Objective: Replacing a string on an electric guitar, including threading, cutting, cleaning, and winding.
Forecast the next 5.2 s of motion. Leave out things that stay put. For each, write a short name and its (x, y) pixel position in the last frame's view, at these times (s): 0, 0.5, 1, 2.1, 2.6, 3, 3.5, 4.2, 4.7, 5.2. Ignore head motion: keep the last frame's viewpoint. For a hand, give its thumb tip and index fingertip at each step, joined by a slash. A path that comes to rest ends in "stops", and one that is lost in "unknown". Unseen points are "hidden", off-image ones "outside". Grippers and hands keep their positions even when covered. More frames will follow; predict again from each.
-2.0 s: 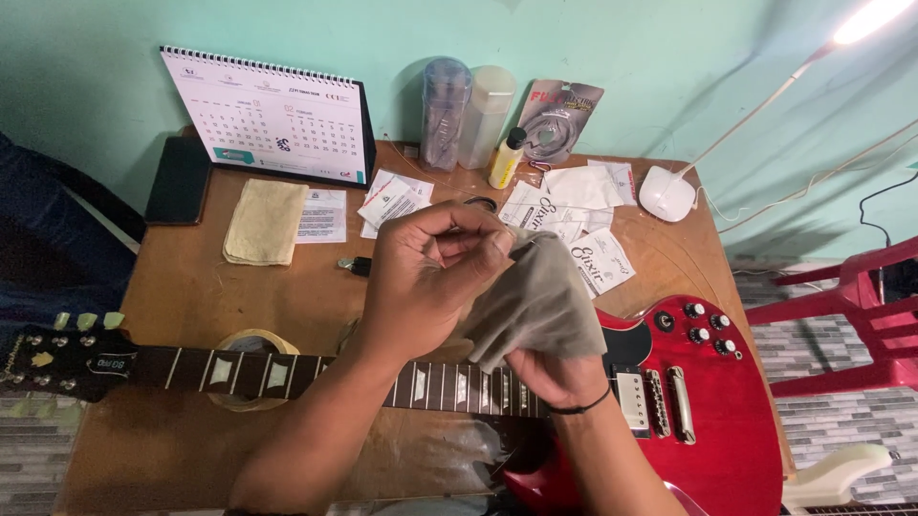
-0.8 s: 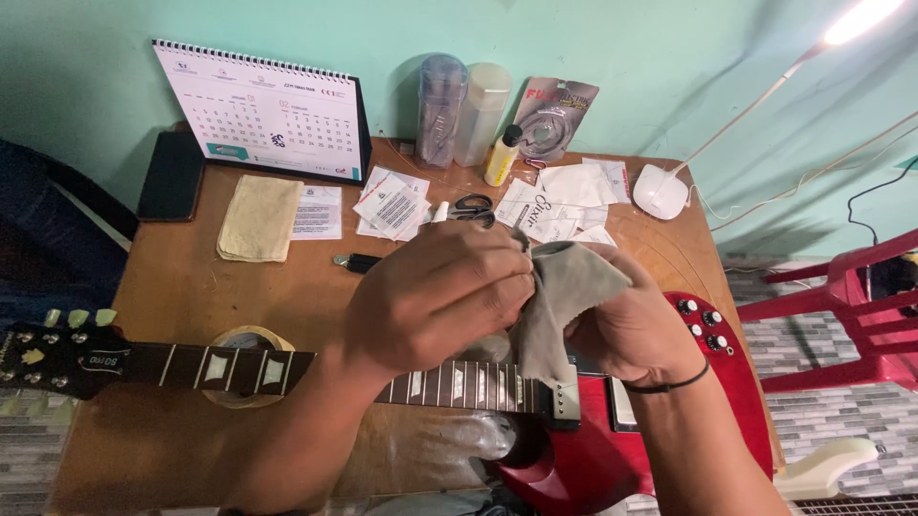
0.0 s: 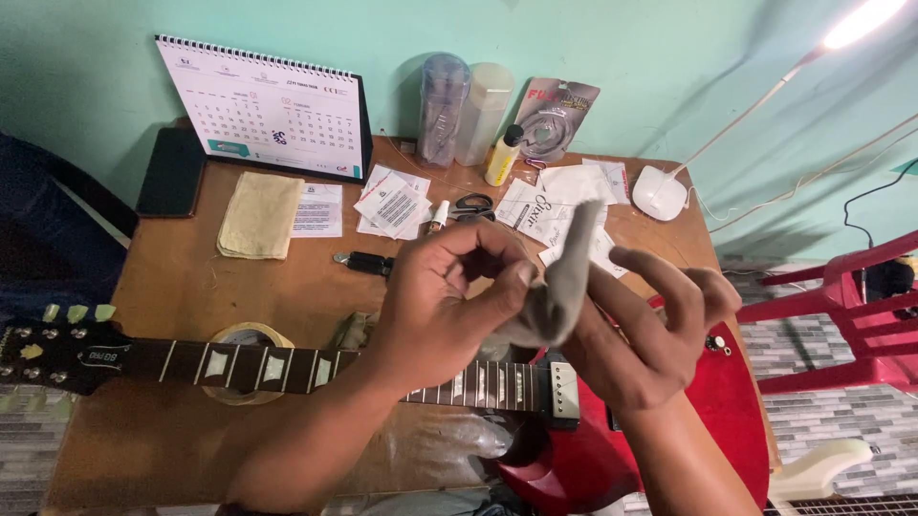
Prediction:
grey cleaning cloth: (564, 284) (571, 308) (581, 310) (580, 295) (609, 306) (603, 332) (591, 335) (576, 299) (585, 359) (633, 280)
thin metal guitar string: (534, 275) (543, 276) (539, 281) (548, 289) (561, 302) (565, 315) (551, 323) (555, 293) (557, 330) (549, 284)
left hand: (532, 281)/(526, 280) (536, 276)/(533, 279) (529, 281)/(526, 284) (542, 282)/(540, 303) (556, 306)/(544, 310) (561, 322)/(563, 327) (542, 341)/(538, 333) (549, 294)/(547, 300) (546, 346)/(560, 350) (529, 279)/(525, 283)
right hand: (555, 296)/(572, 304) (557, 302)/(562, 269) (561, 317)/(562, 291) (577, 299)/(574, 307) (602, 304)/(616, 329) (582, 342)/(575, 343) (584, 305)/(563, 313) (617, 312)/(593, 291) (594, 326)/(568, 333) (624, 297)/(648, 297)

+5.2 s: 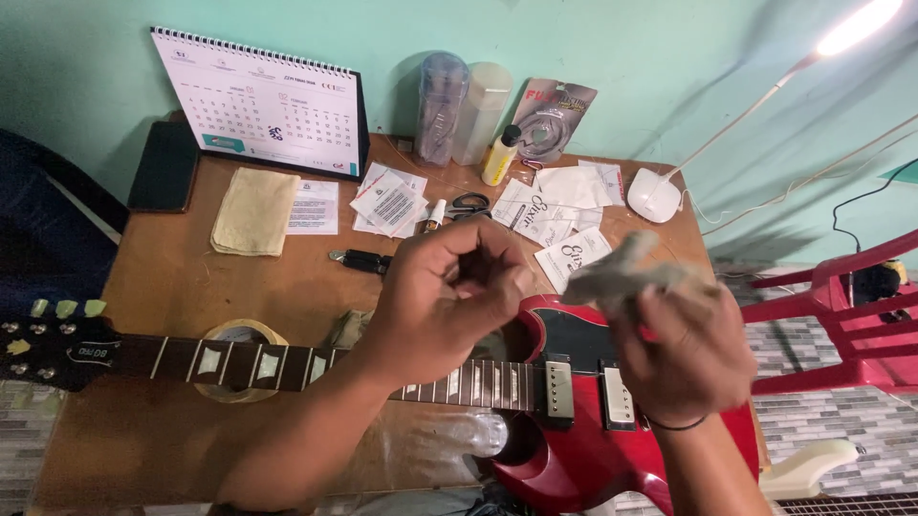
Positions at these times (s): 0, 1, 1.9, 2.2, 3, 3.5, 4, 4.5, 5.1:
grey cleaning cloth: (628, 280) (573, 297) hidden hidden (459, 275) stops
thin metal guitar string: (545, 284) (546, 307) (525, 266) (529, 250) (482, 250) (412, 251) (155, 285) outside outside
left hand: (527, 278)/(523, 282) (521, 308)/(523, 303) (508, 265)/(509, 272) (500, 279)/(506, 271) (421, 279)/(444, 219) (364, 276)/(377, 267) outside outside outside
right hand: (619, 297)/(642, 297) (589, 263)/(579, 277) (535, 266)/(548, 261) (555, 232)/(563, 233) (487, 262)/(517, 218) (435, 259)/(445, 220) (290, 308)/(259, 252) (178, 337)/(182, 330) (5, 340)/(3, 340)

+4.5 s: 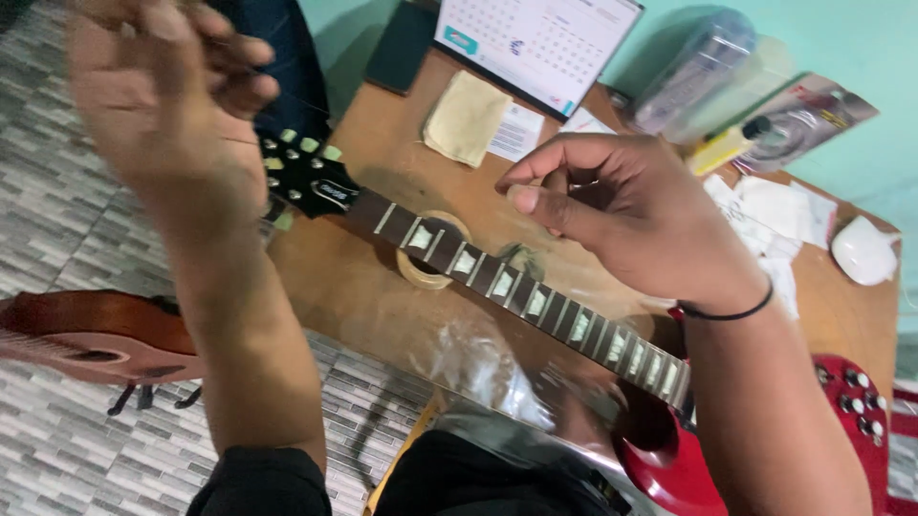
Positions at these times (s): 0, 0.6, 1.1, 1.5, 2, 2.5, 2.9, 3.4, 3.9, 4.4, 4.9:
red electric guitar: (602, 341) (602, 341) (602, 341) (433, 188) (472, 173) (583, 206) (606, 196) (552, 183) (527, 218) (525, 192) (524, 183)
thin metal guitar string: (387, 129) (285, 145) (291, 146) (316, 157) (294, 118) (327, 198) (263, 171) (72, 236) outside outside outside
left hand: (159, 15)/(167, 8) (256, 132)/(256, 131) (226, 129)/(239, 126) (221, 149)/(262, 160) (61, 140)/(134, 156) outside outside outside outside (167, 146)/(213, 126) (66, 278)/(16, 199)
right hand: (510, 199)/(500, 195) (310, 148)/(305, 148) (310, 145)/(322, 160) (320, 150)/(328, 158) (301, 109)/(317, 126) (326, 206)/(373, 198) (259, 201)/(316, 213) (51, 340)/(171, 370) unknown

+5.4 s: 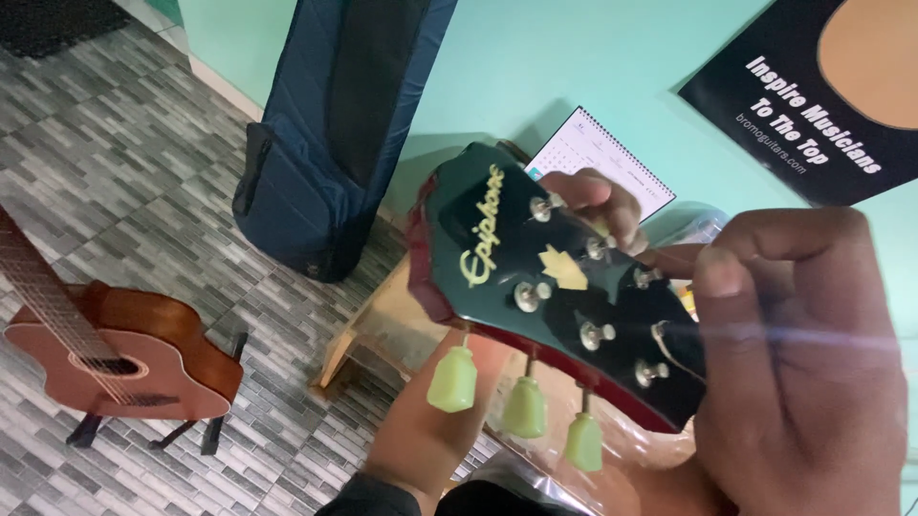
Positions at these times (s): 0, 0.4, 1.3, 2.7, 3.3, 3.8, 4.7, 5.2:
red electric guitar: (591, 298) (586, 301) (576, 307) (577, 304) (581, 320) (595, 310) (591, 304) (595, 283)
thin metal guitar string: (681, 251) (678, 256) (668, 264) (660, 254) (654, 270) (658, 262) (664, 251) (671, 243)
left hand: (431, 290)/(600, 186) (522, 260)/(615, 247) (557, 229)/(620, 245) (479, 255)/(576, 197) (558, 263)/(572, 235) (567, 266)/(575, 247) (537, 212)/(546, 201) (505, 240)/(514, 226)
right hand: (722, 259)/(719, 269) (722, 254)/(717, 273) (718, 268)/(713, 285) (722, 261)/(721, 276) (714, 256)/(714, 271) (697, 259)/(699, 271) (706, 255)/(708, 267) (704, 239)/(711, 243)

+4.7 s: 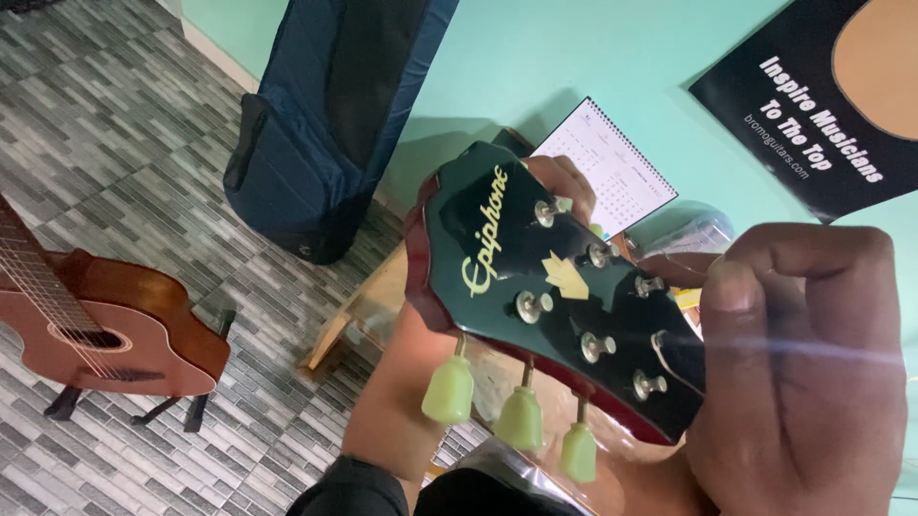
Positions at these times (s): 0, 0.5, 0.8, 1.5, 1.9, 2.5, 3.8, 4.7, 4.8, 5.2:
red electric guitar: (595, 308) (596, 283) (554, 262) (535, 215) (538, 210) (532, 218) (532, 218) (556, 273) (544, 272) (489, 276)
thin metal guitar string: (684, 264) (691, 254) (674, 235) (612, 195) (602, 201) (597, 207) (611, 212) (673, 168) (664, 179) (584, 246)
left hand: (545, 210)/(556, 199) (507, 233)/(517, 220) (518, 228)/(531, 214) (526, 172)/(544, 148) (499, 164)/(523, 133) (499, 204)/(518, 166) (480, 194)/(520, 143) (424, 245)/(462, 109) (424, 247)/(458, 109) (415, 267)/(436, 121)
right hand: (732, 272)/(729, 284) (727, 253)/(732, 257) (709, 238)/(704, 242) (632, 201)/(632, 201) (623, 205)/(618, 199) (611, 208)/(612, 204) (627, 215)/(627, 211) (693, 178)/(701, 204) (677, 188)/(686, 220) (602, 247)/(615, 283)

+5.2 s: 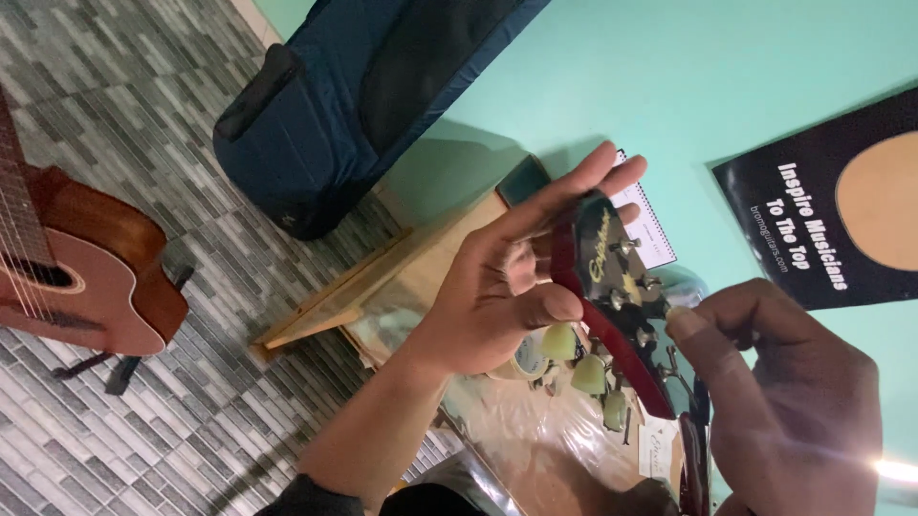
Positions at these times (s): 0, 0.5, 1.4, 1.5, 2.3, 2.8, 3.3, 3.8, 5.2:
red electric guitar: (645, 337) (637, 337) (626, 335) (623, 334) (597, 330) (596, 328) (568, 296) (547, 326) (551, 344)
thin metal guitar string: (666, 307) (660, 301) (657, 300) (654, 299) (629, 289) (607, 286) (576, 261) (496, 223) (463, 216)
left hand: (570, 311)/(601, 162) (565, 311)/(599, 157) (559, 312)/(596, 158) (561, 313)/(595, 160) (529, 306)/(573, 167) (513, 302)/(558, 170) (480, 243)/(511, 158) (421, 202)/(448, 169) (490, 276)/(482, 273)
right hand: (685, 312)/(692, 349) (682, 315)/(686, 347) (673, 315)/(676, 344) (670, 317)/(675, 350) (641, 289)/(661, 309) (620, 285)/(642, 296) (556, 265)/(619, 257) (488, 225)/(491, 211) (463, 225)/(457, 219)

